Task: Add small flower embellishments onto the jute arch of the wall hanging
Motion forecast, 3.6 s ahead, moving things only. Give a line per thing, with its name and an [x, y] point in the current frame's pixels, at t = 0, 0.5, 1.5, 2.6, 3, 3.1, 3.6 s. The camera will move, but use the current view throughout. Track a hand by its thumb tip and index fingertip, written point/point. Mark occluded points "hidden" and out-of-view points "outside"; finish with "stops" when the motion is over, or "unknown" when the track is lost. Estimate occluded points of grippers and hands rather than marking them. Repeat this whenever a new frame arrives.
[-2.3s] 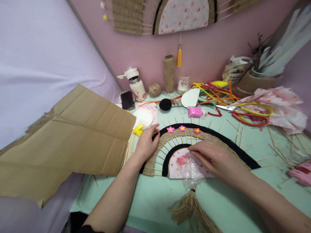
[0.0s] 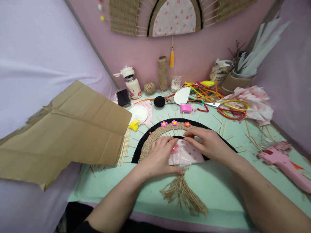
clear plastic bag of pink-red clay: [179, 153] [172, 141] [174, 142] [177, 144] stops
left hand: [185, 175]/[181, 141] [172, 140]/[171, 135] [176, 143]/[171, 139] [179, 146]/[175, 141] [179, 145]/[173, 141] stops
right hand: [186, 138]/[185, 139] [188, 137]/[187, 136] [179, 143]/[180, 139] [180, 144]/[179, 145] [179, 147]/[175, 145] stops

